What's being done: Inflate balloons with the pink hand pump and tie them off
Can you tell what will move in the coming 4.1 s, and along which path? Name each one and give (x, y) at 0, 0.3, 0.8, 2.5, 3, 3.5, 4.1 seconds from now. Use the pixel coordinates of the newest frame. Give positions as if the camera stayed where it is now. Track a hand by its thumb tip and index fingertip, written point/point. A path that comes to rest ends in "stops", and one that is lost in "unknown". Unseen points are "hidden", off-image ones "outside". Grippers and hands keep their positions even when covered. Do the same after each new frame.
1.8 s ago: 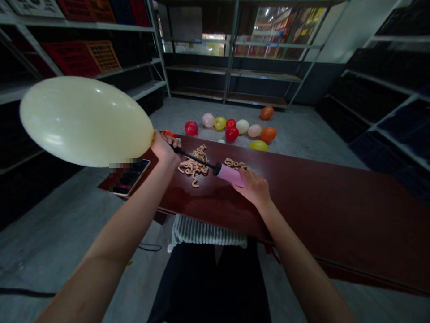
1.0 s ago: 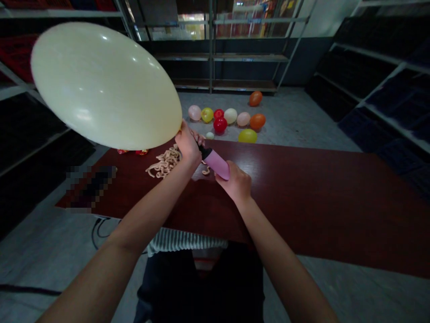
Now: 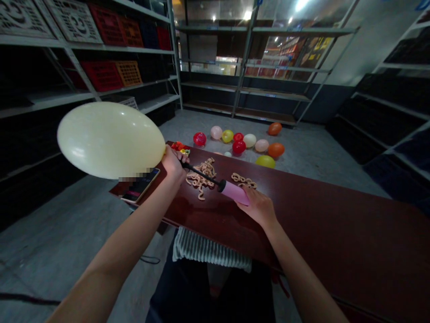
pale yellow inflated balloon: (111, 140) (137, 128) (199, 122) (184, 125) (131, 150) (136, 133) (190, 115)
pink hand pump: (233, 192) (243, 187) (253, 183) (245, 182) (235, 192) (244, 188) (250, 182)
left hand: (174, 145)/(175, 156) (191, 138)/(192, 147) (234, 145)/(235, 156) (220, 149)/(221, 157) (181, 156)/(182, 161) (180, 144)/(183, 152) (223, 147)/(226, 156)
right hand: (239, 199)/(241, 188) (246, 194)/(249, 185) (252, 190)/(256, 186) (244, 191)/(250, 181) (238, 199)/(242, 187) (243, 195)/(248, 183) (249, 190)/(254, 183)

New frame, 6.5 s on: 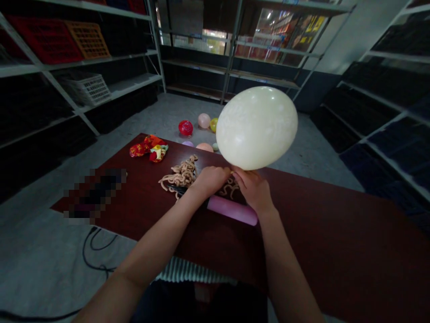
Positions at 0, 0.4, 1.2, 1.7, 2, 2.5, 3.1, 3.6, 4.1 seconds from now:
pale yellow inflated balloon: (257, 127) (241, 141) (252, 127) (264, 131) (262, 133) (264, 131) (253, 134) (241, 142) (240, 147)
beige piece of string: hidden hidden hidden hidden hidden (213, 172) (233, 174) (241, 168) (244, 176)
right hand: (235, 173)/(230, 168) (235, 179)/(234, 184) (239, 172)/(233, 173) (242, 170)/(237, 171) (241, 170)/(236, 171) (242, 169)/(236, 169) (235, 171)/(229, 170) (237, 173)/(231, 173) (241, 178)/(234, 156)

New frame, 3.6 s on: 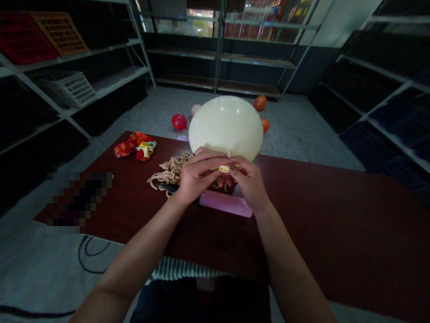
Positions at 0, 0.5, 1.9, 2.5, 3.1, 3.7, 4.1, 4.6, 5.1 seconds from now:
pale yellow inflated balloon: (226, 129) (225, 135) (248, 128) (223, 131) (217, 122) (229, 128) (223, 131) (227, 133) (223, 133)
beige piece of string: (229, 159) (233, 168) (223, 174) (244, 174) (232, 174) (232, 171) (219, 167) (223, 176) (217, 170)
left hand: (226, 168)/(234, 162) (225, 169)/(232, 169) (228, 160)/(226, 159) (227, 162)/(228, 164) (225, 172)/(225, 175) (223, 168)/(222, 168) (217, 158)/(215, 159) (227, 170)/(227, 171) (221, 162)/(227, 161)
right hand: (224, 165)/(220, 165) (229, 171)/(221, 146) (210, 174)/(216, 167) (242, 160)/(244, 171) (232, 164)/(235, 174) (231, 161)/(230, 175) (224, 166)/(224, 165) (226, 168)/(222, 166) (215, 172)/(215, 171)

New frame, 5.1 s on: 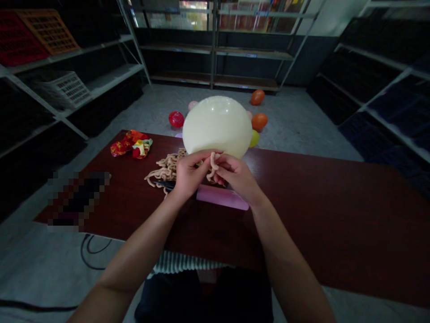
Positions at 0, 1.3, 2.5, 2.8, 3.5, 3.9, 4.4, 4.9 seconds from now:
pale yellow inflated balloon: (217, 127) (216, 124) (228, 130) (221, 127) (229, 130) (231, 131) (215, 126) (219, 128)
beige piece of string: (213, 165) (225, 153) (215, 167) (221, 162) (212, 163) (213, 164) (226, 160) (222, 161)
left hand: (216, 156)/(223, 155) (219, 160)/(225, 147) (217, 163)/(216, 165) (218, 163)/(218, 158) (213, 154)/(211, 160) (212, 155)/(210, 162) (217, 164)/(223, 156) (210, 158)/(211, 159)
right hand: (211, 167)/(211, 166) (221, 156)/(220, 155) (220, 163)/(215, 162) (225, 159)/(220, 158) (214, 164)/(210, 161) (215, 164)/(211, 162) (220, 155)/(222, 164) (215, 159)/(212, 163)

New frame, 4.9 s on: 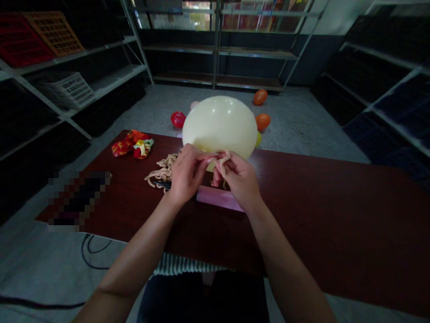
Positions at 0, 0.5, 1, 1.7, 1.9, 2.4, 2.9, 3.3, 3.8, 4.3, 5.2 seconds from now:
pale yellow inflated balloon: (220, 128) (231, 118) (235, 127) (226, 117) (223, 116) (227, 125) (216, 123) (222, 121) (220, 119) (222, 118) (239, 96)
beige piece of string: (222, 162) (210, 163) (214, 161) (203, 163) (201, 161) (216, 162) (199, 160) (205, 161) (204, 161) (206, 160) hidden
left hand: (211, 159)/(212, 160) (202, 148)/(200, 155) (218, 157)/(216, 150) (186, 137)/(195, 157) (186, 136)/(195, 155) (213, 149)/(219, 153) (189, 139)/(190, 148) (196, 140)/(202, 151) (193, 140)/(200, 151) (198, 141)/(206, 150) (233, 150)/(236, 137)
right hand: (216, 160)/(213, 164) (218, 163)/(213, 165) (221, 163)/(215, 162) (218, 166)/(211, 169) (217, 166)/(212, 169) (221, 164)/(216, 164) (213, 167)/(207, 169) (216, 167)/(211, 169) (218, 167)/(213, 168) (219, 166)/(215, 166) (225, 163)/(220, 165)

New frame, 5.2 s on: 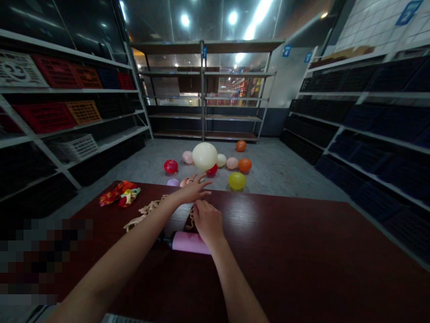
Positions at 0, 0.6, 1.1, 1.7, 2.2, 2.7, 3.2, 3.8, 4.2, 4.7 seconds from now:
pale yellow inflated balloon: (204, 156) (182, 184) stops
pink hand pump: (190, 242) (201, 245) (207, 243) (208, 241) (195, 241) (192, 236) (200, 242) (202, 241) (202, 241) (197, 241)
cream uninflated balloon: hidden hidden (122, 201) (128, 196) (124, 197) (144, 185) (145, 188) (147, 187) (152, 189) (152, 189)
left hand: (208, 193)/(211, 182) (140, 209)/(145, 205) (147, 223)/(149, 216) (136, 200)/(128, 195) (121, 198)/(124, 199) (154, 182)/(156, 177) (152, 183)/(155, 179) (156, 181)/(161, 183) (160, 182)/(166, 185) (163, 183)/(170, 186)
right hand: (198, 206)/(195, 208) (184, 226)/(193, 229) (194, 250)/(196, 235) (196, 232)/(198, 228) (187, 227)/(184, 231) (188, 220)/(180, 227) (192, 225)/(185, 236) (192, 224)/(185, 235) (192, 223)/(185, 233) (189, 221)/(180, 234)

